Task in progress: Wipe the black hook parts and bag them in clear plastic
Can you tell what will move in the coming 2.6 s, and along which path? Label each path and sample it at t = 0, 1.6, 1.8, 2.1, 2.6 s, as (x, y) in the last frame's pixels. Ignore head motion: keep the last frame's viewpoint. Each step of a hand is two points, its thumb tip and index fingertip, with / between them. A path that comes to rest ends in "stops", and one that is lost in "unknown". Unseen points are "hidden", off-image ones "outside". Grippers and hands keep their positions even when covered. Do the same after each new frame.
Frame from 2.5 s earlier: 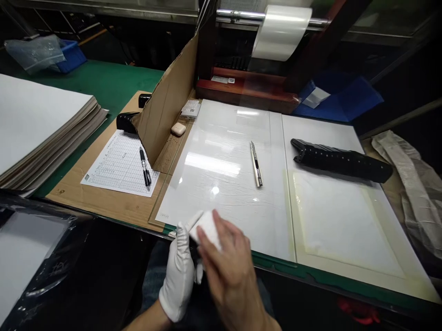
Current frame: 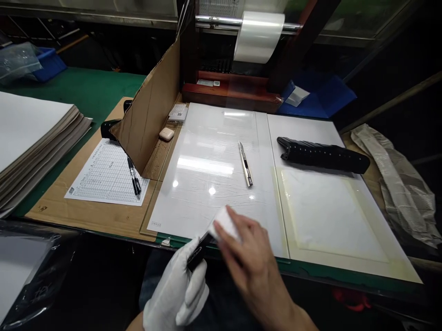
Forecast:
white sponge pad: (225, 225) (204, 224) (176, 242) (196, 214) (170, 163)
black hook part: (199, 250) (188, 247) (186, 248) (183, 248) (159, 251)
silver utility knife: (245, 165) (245, 165) (245, 165) (245, 165) (241, 152)
left hand: (209, 249)/(208, 265) (206, 242)/(211, 231) unknown
right hand: (225, 244)/(211, 225) (209, 254)/(190, 237) (204, 252)/(186, 235) (205, 243)/(192, 222) (219, 169)/(232, 156)

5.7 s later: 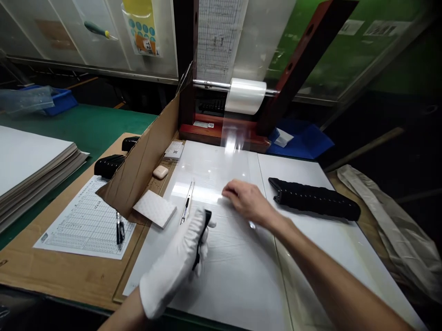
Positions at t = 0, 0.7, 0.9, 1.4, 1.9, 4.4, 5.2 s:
white sponge pad: (155, 208) (155, 208) (155, 208) (155, 208) (155, 208) outside (198, 298)
black hook part: (202, 237) (226, 224) stops
clear plastic film sheet: (236, 170) (235, 215) (241, 219) (227, 220) stops
left hand: (209, 210)/(215, 226) (222, 263)/(232, 252) (224, 270)/(228, 277) (220, 200)/(214, 199) (301, 205)/(287, 197) outside/(174, 318) outside/(175, 315)
right hand: (224, 192)/(224, 195) (231, 315)/outside (240, 288)/(234, 267) (246, 214)/(248, 203) (291, 271)/(280, 262) outside outside/(176, 317)

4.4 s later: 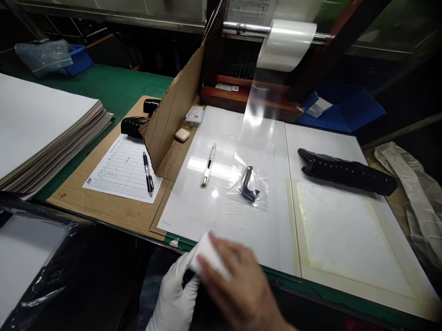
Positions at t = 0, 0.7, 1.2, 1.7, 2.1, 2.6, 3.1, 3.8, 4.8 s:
white sponge pad: (209, 256) (226, 229) (201, 237) (229, 230) (228, 233) (226, 260) (240, 245) (232, 240) (260, 262)
black hook part: (188, 275) (198, 257) (192, 265) (200, 249) (209, 244) (211, 268) (211, 265) (212, 261) (227, 262)
left hand: (200, 268)/(200, 247) (200, 265)/(202, 245) (173, 239)/(201, 231) (186, 233)/(205, 227) (204, 239)/(210, 232) (205, 245)/(213, 235) unknown
right hand: (217, 268)/(203, 253) (219, 257)/(208, 241) (210, 257)/(196, 240) (223, 256)/(211, 236) (230, 254)/(221, 230) (240, 271)/(222, 246) (244, 259)/(233, 233) (241, 258)/(226, 237) (273, 249)/(248, 229)

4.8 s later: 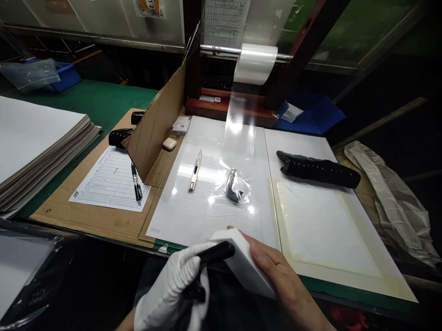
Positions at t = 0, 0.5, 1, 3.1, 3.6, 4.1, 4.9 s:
white sponge pad: (242, 257) (202, 255) (191, 244) (181, 173) stops
black hook part: (209, 259) (185, 265) (183, 272) outside outside (256, 249) (238, 172)
left hand: (208, 257)/(223, 279) (210, 251)/(212, 244) (204, 252)/(205, 239) unknown
right hand: (248, 241)/(228, 227) (207, 276)/(190, 261) (201, 262)/(184, 242) unknown

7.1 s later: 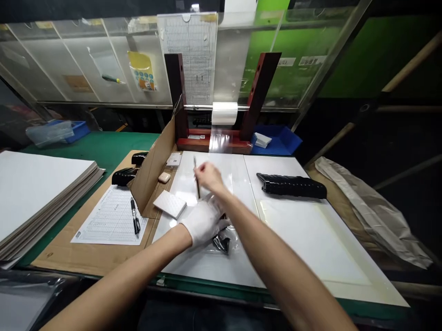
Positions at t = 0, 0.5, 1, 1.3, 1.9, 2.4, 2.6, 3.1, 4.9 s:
black hook part: (224, 217) (223, 207) (223, 207) (223, 207) (223, 207) (223, 207) (223, 207) (223, 207) hidden
silver utility knife: (197, 178) (217, 167) (243, 168) (233, 167) (236, 175) stops
clear plastic film sheet: (221, 230) (219, 219) (221, 220) (221, 220) (220, 222) (222, 224) (226, 232) (223, 226) hidden
left hand: (231, 207)/(227, 193) (212, 181)/(213, 157) (213, 182)/(211, 162) (214, 180)/(213, 170) (220, 199)/(227, 201) (221, 223)/(224, 225) (228, 218)/(230, 200) (228, 236)/(230, 214) unknown
right hand: (195, 169)/(200, 167) (221, 167)/(219, 167) (241, 169)/(244, 168) (226, 179)/(229, 180) (235, 205)/(232, 194) (238, 218)/(228, 212) (232, 210)/(222, 195) (229, 211)/(220, 197) unknown

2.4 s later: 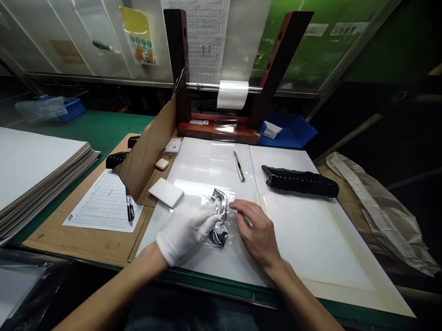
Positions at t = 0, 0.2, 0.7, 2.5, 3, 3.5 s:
clear plastic film sheet: (219, 219) (223, 227) (221, 221) hidden hidden hidden
left hand: (218, 219)/(221, 221) (227, 213)/(230, 194) (225, 232)/(228, 209) unknown
right hand: (237, 214)/(227, 207) (231, 204)/(221, 188) (228, 206)/(219, 190) unknown

